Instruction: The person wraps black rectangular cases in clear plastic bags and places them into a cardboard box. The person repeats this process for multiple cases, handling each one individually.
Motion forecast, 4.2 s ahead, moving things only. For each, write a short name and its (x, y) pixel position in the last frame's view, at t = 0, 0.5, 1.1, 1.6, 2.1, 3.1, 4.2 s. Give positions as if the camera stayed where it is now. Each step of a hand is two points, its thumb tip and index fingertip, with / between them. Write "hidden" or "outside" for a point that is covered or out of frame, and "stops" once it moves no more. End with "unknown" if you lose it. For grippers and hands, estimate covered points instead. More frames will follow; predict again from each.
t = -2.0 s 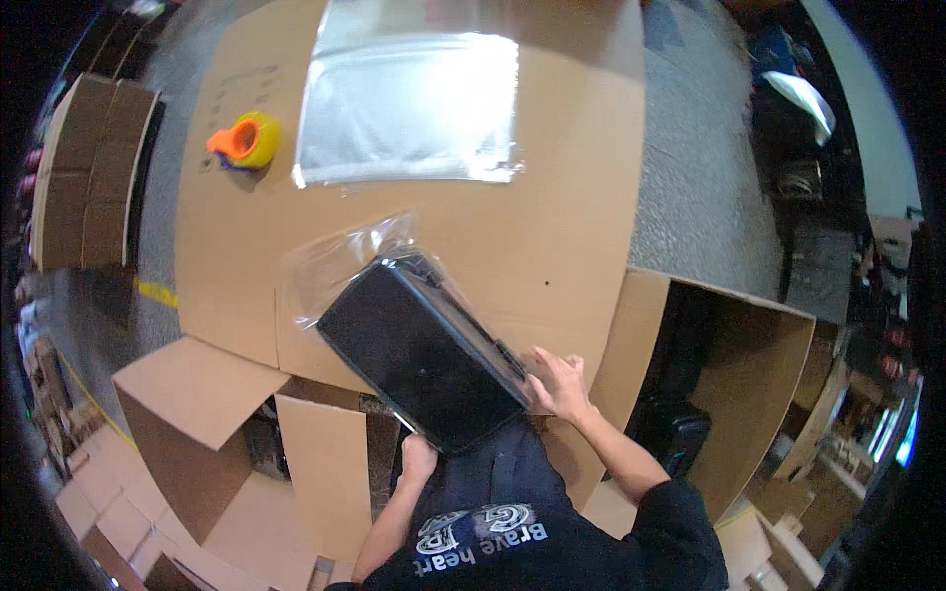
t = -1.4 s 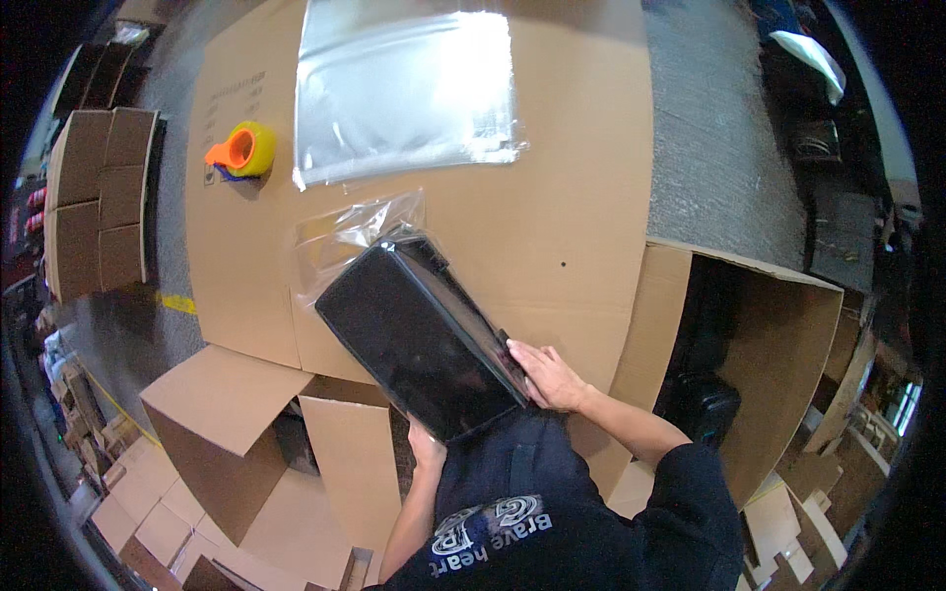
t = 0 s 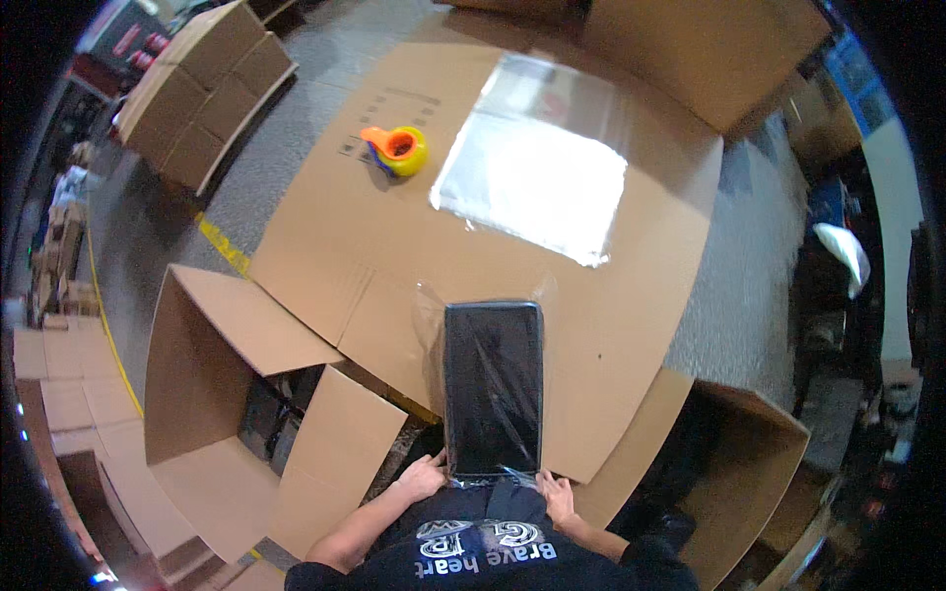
black case with teal handle: (494, 387) (525, 320) (519, 330) stops
clear plastic bag: (492, 377) (521, 336) (516, 347) (513, 349) (509, 338) (502, 344) (508, 361)
left hand: (437, 482)/(441, 477) (438, 417)/(438, 411) (426, 430)/(421, 431) (415, 426)/(408, 426) (406, 423)/(400, 424) (396, 412)/(391, 416) (491, 476)/(500, 461)
right hand: (542, 495)/(535, 475) (577, 469)/(577, 469) (423, 446)/(426, 442) outside (529, 487)/(541, 469) (529, 483)/(532, 479) (550, 478)/(552, 476)

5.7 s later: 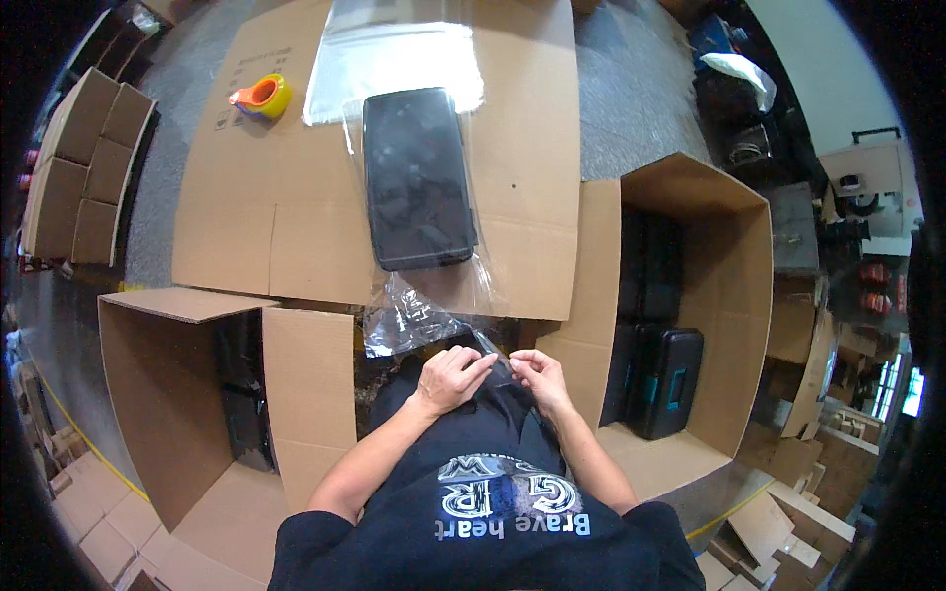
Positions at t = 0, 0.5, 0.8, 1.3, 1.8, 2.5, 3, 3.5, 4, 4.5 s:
left hand: (485, 371)/(493, 356) (493, 372)/(496, 377) (495, 371)/(498, 375) (499, 375)/(500, 378) (500, 375)/(500, 379) (498, 378)/(497, 381) (502, 373)/(501, 374) (453, 383)/(441, 364) (489, 333)/(518, 310) (452, 309)/(466, 294)
right hand: (513, 361)/(510, 358) (513, 363)/(511, 358) (519, 387)/(518, 357) (505, 366)/(504, 357) (511, 344)/(506, 354) (491, 341)/(492, 338) (522, 394)/(500, 358) (535, 353)/(529, 347) (533, 359)/(528, 353) (549, 326)/(540, 322)

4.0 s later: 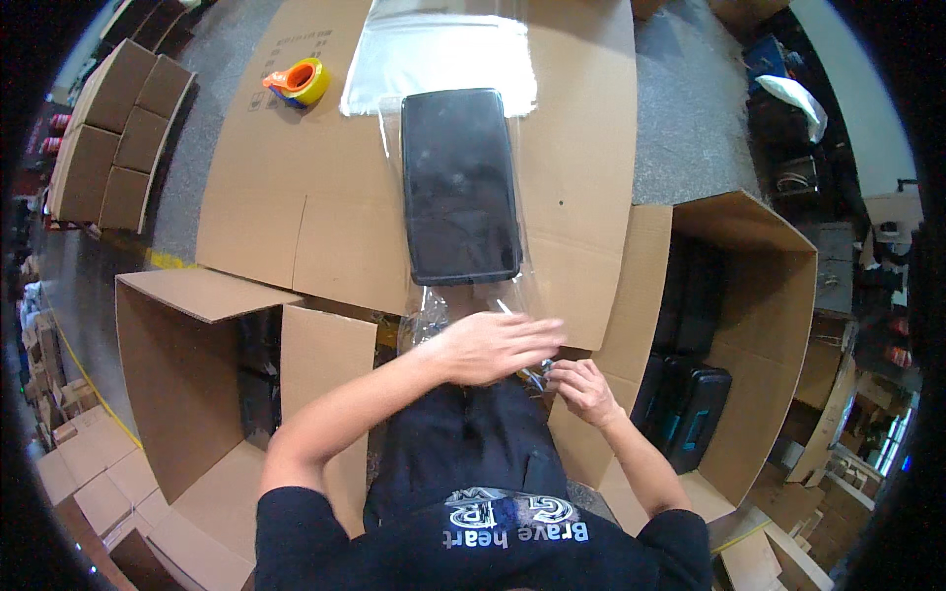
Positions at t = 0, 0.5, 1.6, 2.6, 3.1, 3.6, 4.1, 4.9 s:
clear plastic bag: (463, 214) (454, 208) (463, 204) (456, 194) (447, 188) (452, 180) (455, 189) (444, 188)
left hand: (517, 364)/(551, 344) (481, 325)/(498, 311) (425, 318)/(420, 314) (408, 310)/(406, 303) (393, 282)/(396, 285) (368, 261)/(385, 268) (389, 254)/(400, 269) (380, 260)/(390, 262)
right hand: (559, 391)/(554, 385) (579, 358)/(571, 354) (595, 303)/(597, 306) (589, 265)/(585, 268) (590, 256)/(583, 254) (569, 223)/(561, 224) (539, 246)/(533, 248) (534, 256)/(527, 256)

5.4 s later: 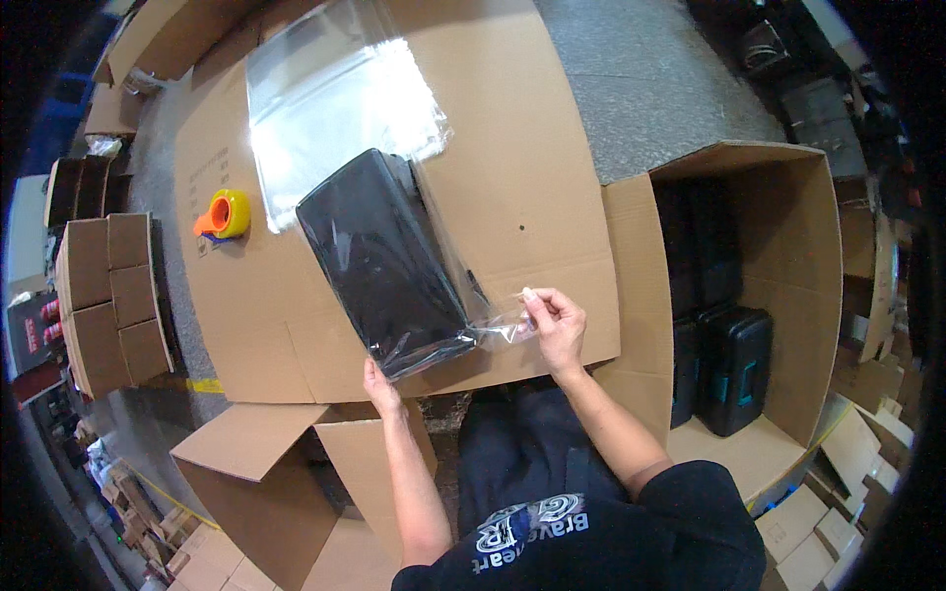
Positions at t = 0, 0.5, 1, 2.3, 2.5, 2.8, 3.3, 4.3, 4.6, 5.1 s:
black case with teal handle: (387, 263) (385, 264) (385, 262) (384, 263) (384, 263) (385, 264) (374, 265) (399, 306) (283, 474) (346, 532)
clear plastic bag: (396, 266) (392, 267) (392, 267) (391, 267) (391, 267) (389, 267) (381, 274) (397, 313) (282, 473) (346, 528)
left hand: (374, 356)/(381, 349) (375, 355)/(376, 343) (375, 356)/(376, 344) (379, 353)/(385, 343) (381, 354)/(385, 343) (380, 353)/(384, 341) (359, 354)/(355, 351) (388, 358)/(345, 332) outside (387, 554)/(385, 562)
right hand: (527, 294)/(521, 299) (518, 291)/(512, 290) (524, 281)/(523, 291) (531, 274)/(531, 280) (522, 282)/(524, 287) (485, 290)/(490, 297) (512, 272)/(518, 264) (465, 297)/(443, 280) (306, 400)/(302, 359) (358, 506)/(331, 523)

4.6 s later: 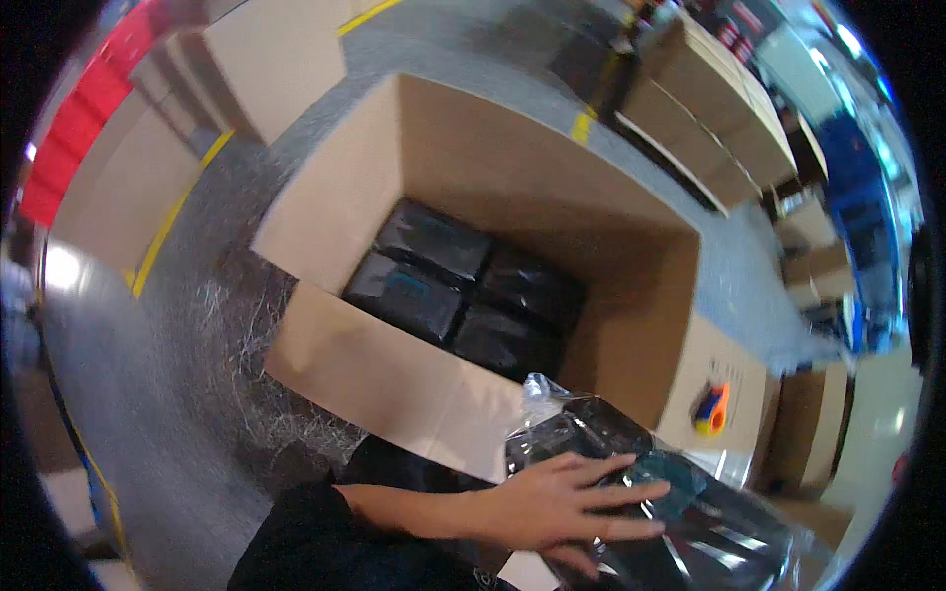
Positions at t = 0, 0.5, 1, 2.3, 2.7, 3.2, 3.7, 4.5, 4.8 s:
black case with teal handle: (650, 510) (417, 262) (402, 288) stops
clear plastic bag: (650, 505) (416, 261) (403, 290) stops
black case with teal handle: hidden hidden hidden outside outside (568, 555) (566, 575) (569, 560) (569, 560)
clear plastic bag: hidden hidden hidden (691, 512) (691, 512) (691, 504) (677, 521) (687, 539) (670, 544)
left hand: (584, 567)/(647, 522) (349, 285)/(335, 266) (347, 286)/(353, 276) outside outside (572, 532)/(570, 497) (581, 550)/(580, 533) (628, 515)/(630, 514) (596, 527)/(600, 529)
right hand: (636, 501)/(640, 485) (444, 321)/(443, 259) (377, 324)/(381, 305) outside outside (651, 497)/(650, 497) (610, 548)/(609, 544) (618, 562)/(629, 556) (590, 584)/(595, 585)

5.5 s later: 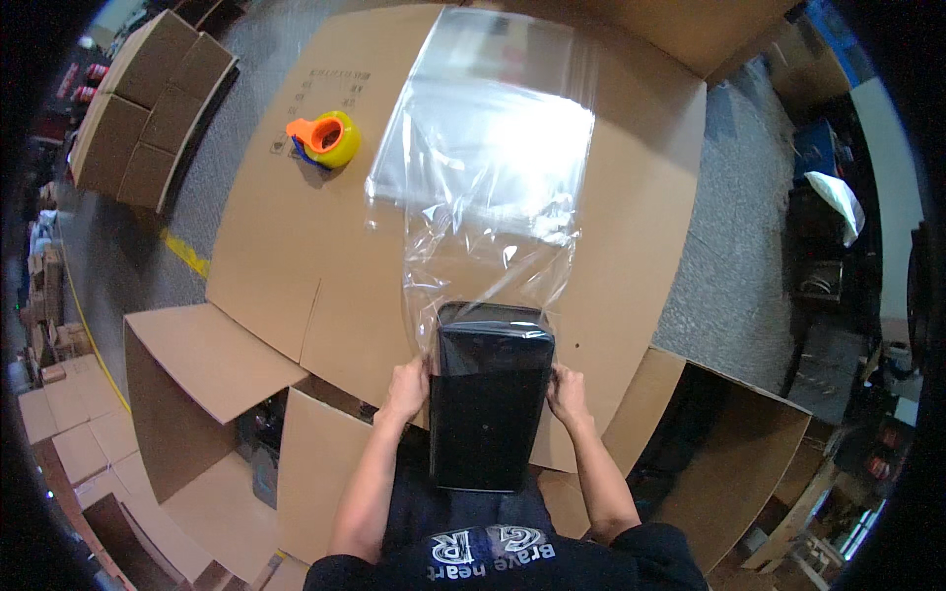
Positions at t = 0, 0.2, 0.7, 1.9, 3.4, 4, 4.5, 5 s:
black case with teal handle: (489, 396) (497, 397) (497, 398) (477, 401) (477, 344) stops
clear plastic bag: (491, 244) (505, 249) (511, 286) (476, 385) (470, 362) (476, 354) (469, 373) (478, 337)
left hand: (423, 366)/(427, 357) (437, 366)/(434, 355) (437, 368)/(434, 359) (434, 493)/(438, 485) (400, 436)/(397, 443) (405, 440)/(439, 443) (406, 430)/(408, 427) (400, 384)/(404, 395)
right hand: (551, 377)/(546, 372) (552, 376)/(555, 366) (559, 375)/(562, 372) (539, 489)/(530, 479) (498, 564)/(506, 555) (506, 463)/(476, 454) (556, 456)/(551, 446) (556, 398)/(549, 404)

